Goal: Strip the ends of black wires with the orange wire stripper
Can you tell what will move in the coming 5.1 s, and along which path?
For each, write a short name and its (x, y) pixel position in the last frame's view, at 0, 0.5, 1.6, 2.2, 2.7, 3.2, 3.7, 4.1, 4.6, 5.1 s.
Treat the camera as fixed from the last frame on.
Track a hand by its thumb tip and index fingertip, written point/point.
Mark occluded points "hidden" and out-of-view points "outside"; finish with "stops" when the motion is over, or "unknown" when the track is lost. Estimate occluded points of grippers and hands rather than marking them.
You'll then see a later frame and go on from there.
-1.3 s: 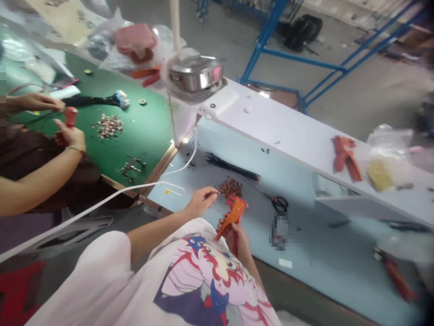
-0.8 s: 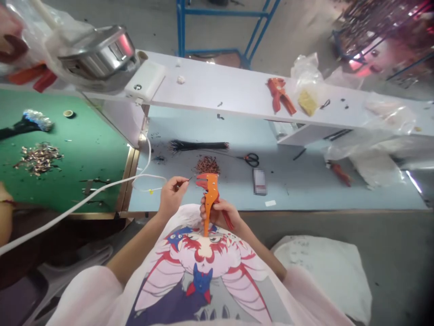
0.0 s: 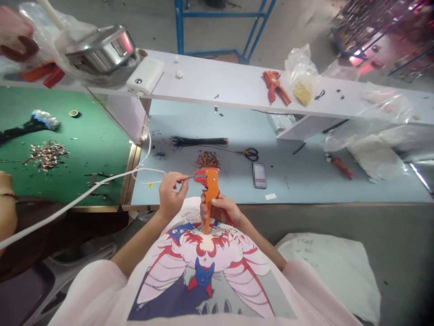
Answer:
orange wire stripper: (212, 187) (210, 189) (215, 183) (216, 187) (218, 186) (216, 186) (214, 184) (213, 182) (214, 184) (218, 168)
short black wire: (189, 177) (186, 179) (183, 178) (188, 178) (190, 179) (189, 179) (187, 177) (187, 177) (185, 176) (195, 187)
left hand: (186, 180)/(188, 179) (183, 182)/(185, 181) (181, 181)/(183, 180) (183, 182)/(184, 181) (186, 183)/(187, 183) (184, 182)/(186, 182) (183, 181)/(185, 180) (183, 181)/(185, 181) (180, 180)/(182, 179) (190, 188)/(193, 190)
right hand: (212, 200)/(203, 200) (208, 202)/(202, 203) (214, 194)/(207, 194) (215, 203)/(207, 200) (217, 201)/(210, 201) (216, 200)/(208, 202) (210, 197)/(208, 200) (210, 196)/(212, 203) (215, 202)/(205, 195) (205, 184)/(208, 181)

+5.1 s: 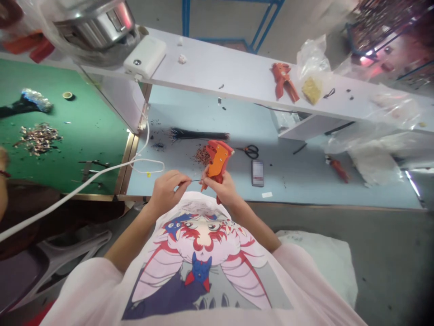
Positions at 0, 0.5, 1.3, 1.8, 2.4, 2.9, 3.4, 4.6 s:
orange wire stripper: (218, 163) (210, 161) (200, 177) (205, 173) (206, 176) (205, 176) (210, 171) (232, 147)
short black wire: (192, 181) (174, 168) (176, 163) (179, 167) (181, 170) (180, 171) (176, 167) (169, 167)
left hand: (188, 182)/(190, 184) (170, 171)/(172, 171) (172, 166)/(173, 165) (175, 170)/(177, 169) (177, 172)/(179, 172) (177, 174)/(179, 173) (172, 170)/(174, 169) (162, 170)/(164, 171)
right hand: (203, 178)/(206, 176) (213, 176)/(209, 165) (207, 192)/(197, 183) (213, 190)/(197, 182) (211, 192)/(198, 186) (207, 192)/(201, 191) (215, 191)/(200, 182) (219, 162)/(225, 153)

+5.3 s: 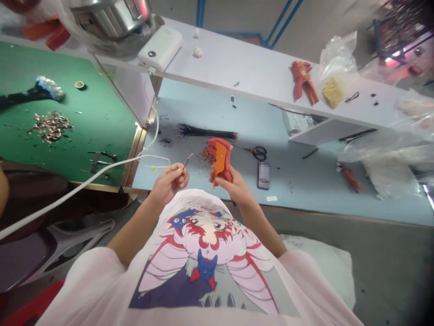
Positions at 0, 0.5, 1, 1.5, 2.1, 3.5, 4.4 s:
orange wire stripper: (222, 160) (229, 156) (222, 160) (224, 165) (220, 168) (227, 170) (219, 179)
short black wire: (186, 162) (200, 182) (202, 182) hidden hidden (211, 185) (202, 174)
left hand: (186, 170)/(184, 175) (197, 183)/(195, 189) (205, 184)/(205, 181) unknown
right hand: (215, 178)/(214, 168) (215, 175)/(217, 165) (211, 176)/(214, 171) (216, 178)/(218, 172) (213, 181)/(215, 177) (213, 185)/(216, 180) (224, 195)/(213, 189)

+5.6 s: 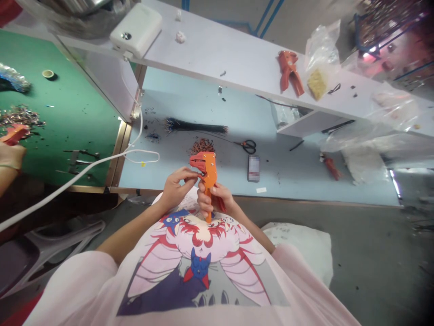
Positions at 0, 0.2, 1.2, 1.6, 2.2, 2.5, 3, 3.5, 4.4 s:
orange wire stripper: (210, 173) (209, 173) (216, 176) (222, 176) (209, 164) (213, 172) (211, 180) stops
short black wire: (198, 176) (197, 176) (182, 179) (189, 151) (189, 161) (188, 161) (187, 165) stops
left hand: (196, 178)/(201, 178) (196, 179)/(200, 179) (184, 178)/(183, 178) (191, 152)/(190, 153) (189, 164)/(187, 164) (186, 163)/(185, 163) (184, 168)/(185, 168) (186, 169)/(186, 170) (182, 170)/(184, 171)
right hand: (211, 189)/(203, 189) (210, 188)/(203, 190) (216, 175)/(216, 176) (219, 177)/(220, 177) (202, 179)/(202, 171) (210, 190)/(203, 183) (210, 202)/(202, 193) (210, 199)/(203, 196) (209, 198)/(204, 197)

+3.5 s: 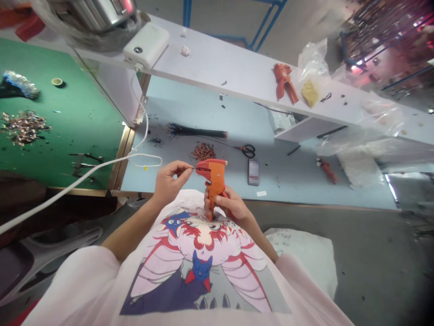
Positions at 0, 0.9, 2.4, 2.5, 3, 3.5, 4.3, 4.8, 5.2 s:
orange wire stripper: (216, 180) (215, 179) (215, 181) (215, 181) (215, 179) (214, 178) (215, 168) (217, 164) (224, 162)
short black wire: (193, 168) (191, 169) (191, 169) (191, 169) (191, 169) (189, 166) (199, 181) (198, 181) (178, 159)
left hand: (191, 170)/(191, 171) (188, 171)/(189, 172) (186, 171)/(189, 170) (186, 171)/(189, 170) (186, 171)/(189, 170) (185, 169)/(189, 169) (195, 181)/(197, 183) (190, 182)/(192, 184) (174, 163)/(175, 163)
right hand: (215, 198)/(208, 196) (213, 197)/(208, 197) (215, 201)/(205, 197) (214, 200)/(205, 198) (212, 198)/(208, 200) (224, 206)/(204, 194) (207, 183)/(206, 179) (214, 182)/(212, 177) (217, 175)/(218, 168)

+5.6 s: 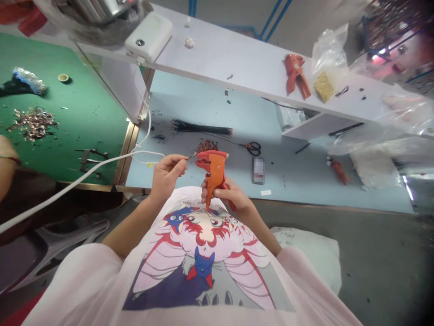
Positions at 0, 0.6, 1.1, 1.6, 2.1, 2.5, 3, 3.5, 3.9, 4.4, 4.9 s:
orange wire stripper: (216, 172) (212, 176) (212, 176) (211, 174) (231, 160) (221, 163) (233, 148) (212, 168) (209, 170) (212, 173) (213, 173)
short black wire: (189, 158) (189, 165) (189, 166) (189, 165) (195, 172) (202, 180) (188, 161) (195, 166) (201, 171) (202, 176) (203, 176)
left hand: (185, 161)/(186, 160) (186, 167)/(189, 167) (186, 169)/(188, 169) (186, 169)/(188, 169) (191, 174)/(193, 174) (198, 181)/(201, 183) (183, 167)/(185, 166) (194, 168)/(192, 167) (200, 174)/(199, 175) (202, 178)/(203, 178) (203, 178)/(204, 178)
right hand: (215, 192)/(205, 185) (213, 197)/(203, 194) (211, 196)/(204, 195) (211, 193)/(209, 196) (213, 180)/(214, 171) (206, 180)/(208, 175) (225, 161)/(229, 156) (214, 181)/(206, 181) (213, 184)/(205, 185) (216, 186)/(209, 192) (216, 184)/(210, 192)

